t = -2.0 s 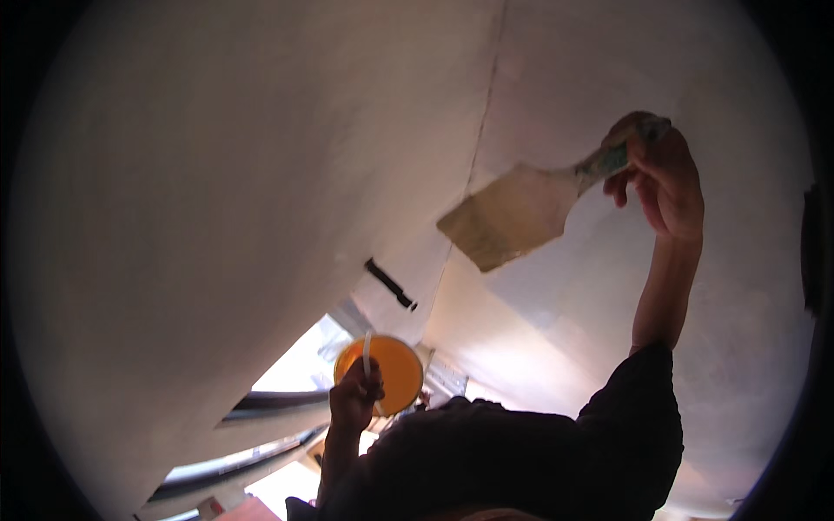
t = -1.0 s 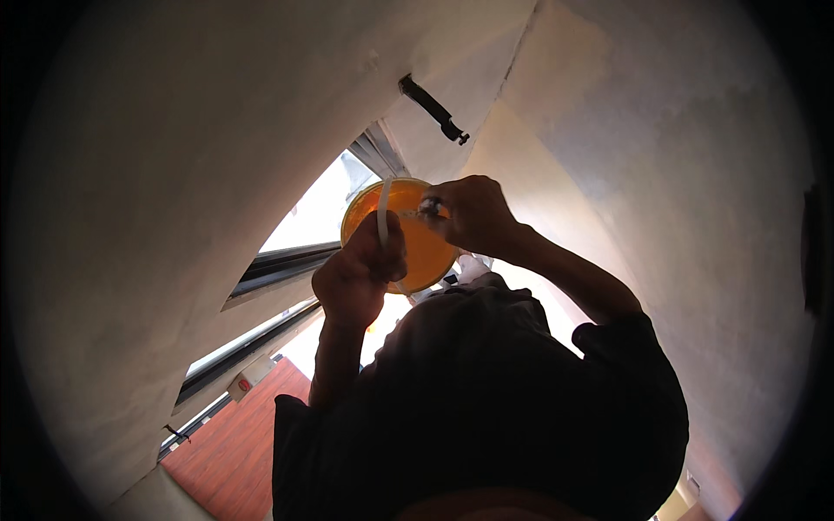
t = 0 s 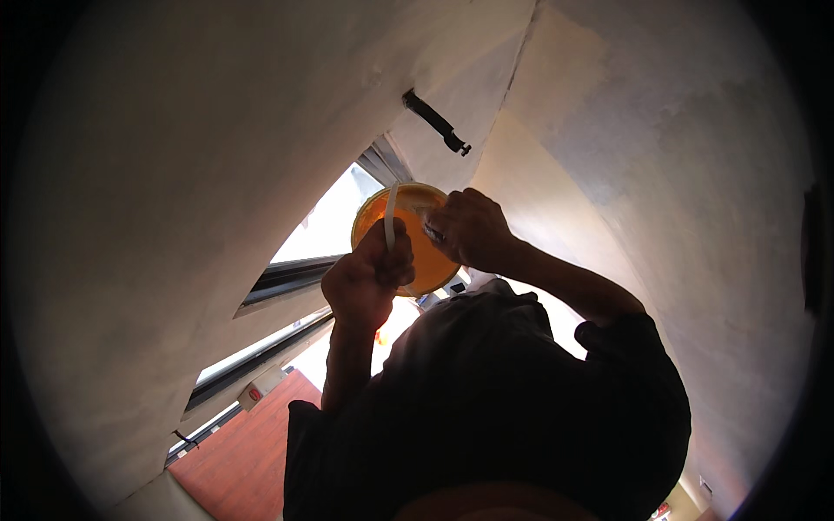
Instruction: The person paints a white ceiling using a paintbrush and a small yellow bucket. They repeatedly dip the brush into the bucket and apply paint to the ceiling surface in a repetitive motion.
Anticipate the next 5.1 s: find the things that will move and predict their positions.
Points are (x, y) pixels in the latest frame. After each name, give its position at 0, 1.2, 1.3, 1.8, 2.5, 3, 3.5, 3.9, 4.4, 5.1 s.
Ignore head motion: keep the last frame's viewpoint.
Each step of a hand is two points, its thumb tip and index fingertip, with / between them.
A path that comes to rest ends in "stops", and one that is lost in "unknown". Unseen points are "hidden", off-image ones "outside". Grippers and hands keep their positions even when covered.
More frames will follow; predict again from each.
left hand: (364, 258)/(400, 226) (370, 250)/(402, 223) (373, 251)/(403, 221) (372, 259)/(396, 228) (364, 242)/(394, 214) (371, 252)/(393, 224) (369, 245)/(396, 218) (367, 244)/(395, 218) (372, 240)/(402, 215) (363, 234)/(390, 219)

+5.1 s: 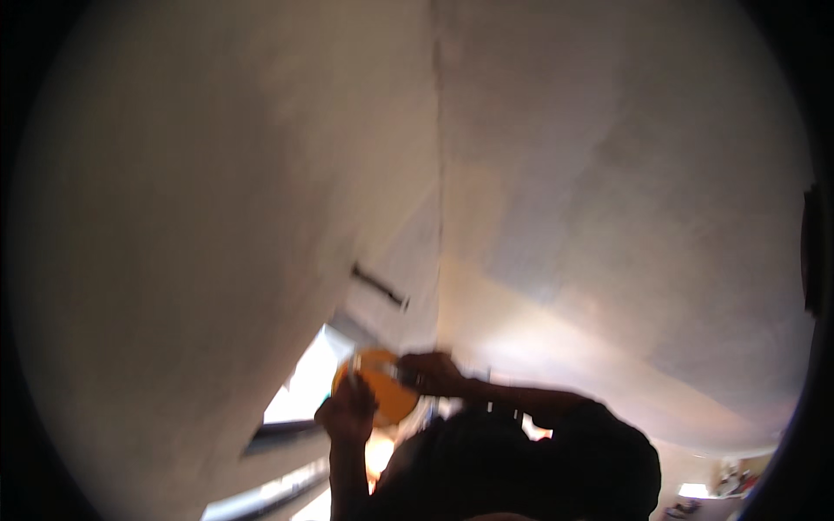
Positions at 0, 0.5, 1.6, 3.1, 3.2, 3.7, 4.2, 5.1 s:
wide paintbrush: (392, 371) (392, 361) (394, 372) (423, 335) (466, 274) hidden hidden hidden
small yellow bucket: (377, 387) (386, 365) (372, 383) (374, 380) (375, 380) (377, 377) (380, 366) (382, 350)
left hand: (339, 385)/(359, 371) (358, 359)/(366, 351) (342, 377)/(364, 359) (327, 371)/(349, 360) (340, 383)/(352, 370) (353, 386)/(360, 372) (359, 386)/(365, 372) (353, 372)/(361, 358)
right hand: (401, 379)/(393, 362) (393, 368)/(389, 364) (395, 380)/(391, 377) (446, 315)/(439, 317) (504, 255)/(493, 255) unknown

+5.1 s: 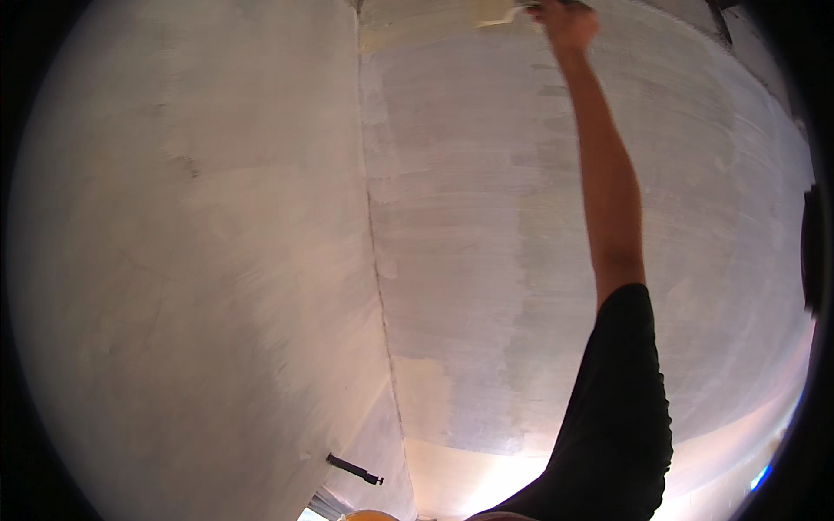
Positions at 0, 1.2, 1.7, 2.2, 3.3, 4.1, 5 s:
wide paintbrush: (516, 9) (628, 18) (399, 13) (583, 12) (463, 20) (412, 28) (636, 36)
small yellow bucket: (367, 517) (374, 517) (372, 520) (385, 513) hidden outside (372, 518)
right hand: outside (648, 11)/(642, 15) outside/(419, 5) (582, 8)/(588, 8) (465, 12)/(474, 17) (419, 16)/(421, 23) (655, 24)/(655, 33)

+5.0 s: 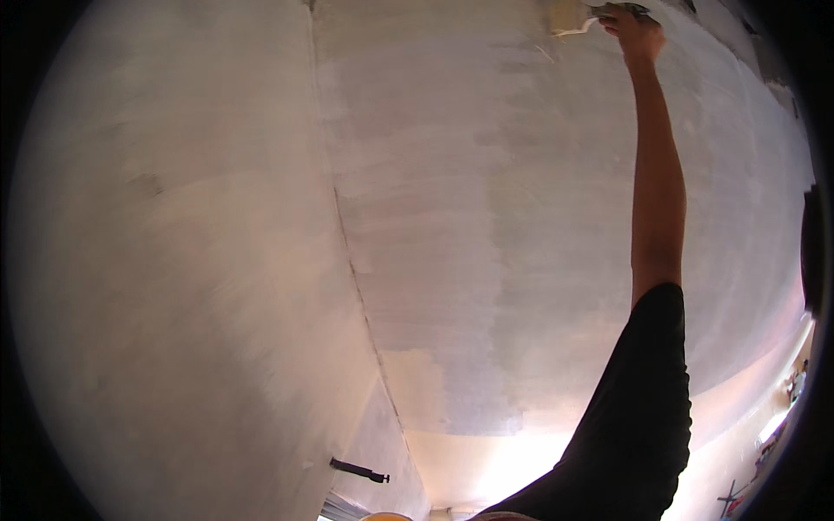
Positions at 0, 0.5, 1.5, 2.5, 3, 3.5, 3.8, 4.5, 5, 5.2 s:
wide paintbrush: (592, 14) (459, 112) (527, 39) (387, 55) (378, 76) (347, 59) (371, 51) (582, 29) (348, 41) (374, 37)
small yellow bucket: (386, 517) outside outside outside outside outside outside outside outside hidden
right hand: (611, 1)/(611, 10) (489, 90)/(480, 92) (506, 44)/(509, 41) (396, 25)/(396, 33) (381, 58)/(385, 60) (351, 49)/(353, 46) (376, 39)/(383, 34) (609, 25)/(599, 19) (352, 31)/(365, 27) (384, 27)/(396, 19)

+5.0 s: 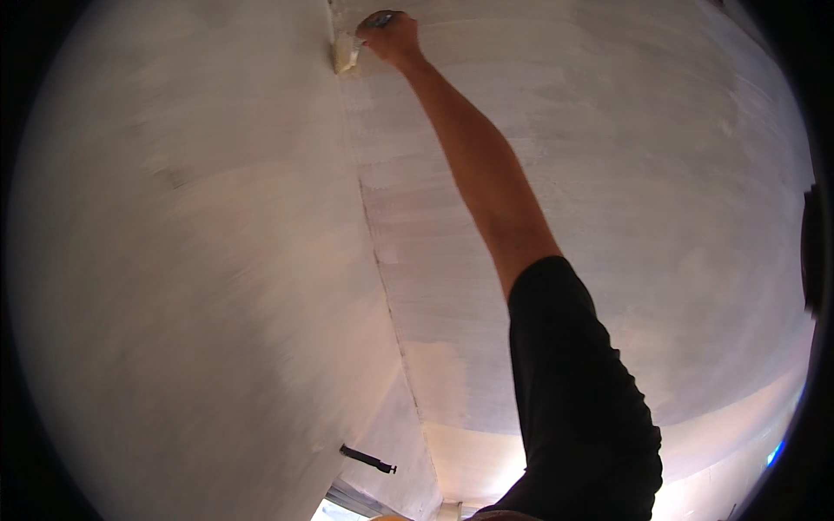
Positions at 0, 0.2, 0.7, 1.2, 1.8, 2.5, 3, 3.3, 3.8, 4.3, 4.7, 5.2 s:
wide paintbrush: (358, 40) (384, 35) (637, 34) (439, 34) (386, 79) (438, 453) outside outside outside outside outside outside
small yellow bucket: (390, 518) hidden hidden hidden outside outside outside outside outside outside outside outside
right hand: (361, 31)/(374, 26) (393, 24)/(405, 16) (658, 24)/(650, 21) (451, 20)/(447, 20) (400, 70)/(400, 66) (454, 442)/(445, 433) outside/(397, 516) outside outside outside outside outside/(381, 520)

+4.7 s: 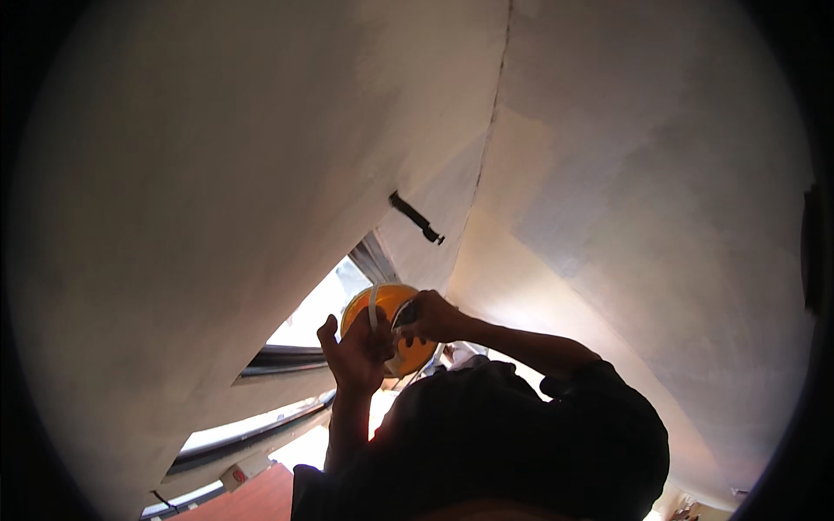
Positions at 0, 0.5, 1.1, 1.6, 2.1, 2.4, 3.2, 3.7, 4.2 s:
wide paintbrush: (400, 322) (401, 305) (404, 308) (400, 317) (393, 306) (390, 310) (404, 299) (396, 310) (407, 305)
left hand: (325, 312)/(378, 307) (325, 317)/(379, 304) (328, 316)/(378, 305) (327, 311)/(376, 305) (307, 317)/(364, 305) (319, 298)/(368, 289) (353, 292)/(385, 293) (329, 284)/(376, 286) (328, 307)/(378, 305)
right hand: (400, 331)/(402, 324) (408, 314)/(403, 301) (402, 319)/(399, 304) (398, 329)/(396, 319) (392, 320)/(388, 306) (386, 321)/(381, 311) (407, 308)/(400, 300) (399, 317)/(392, 310) (411, 317)/(407, 300)

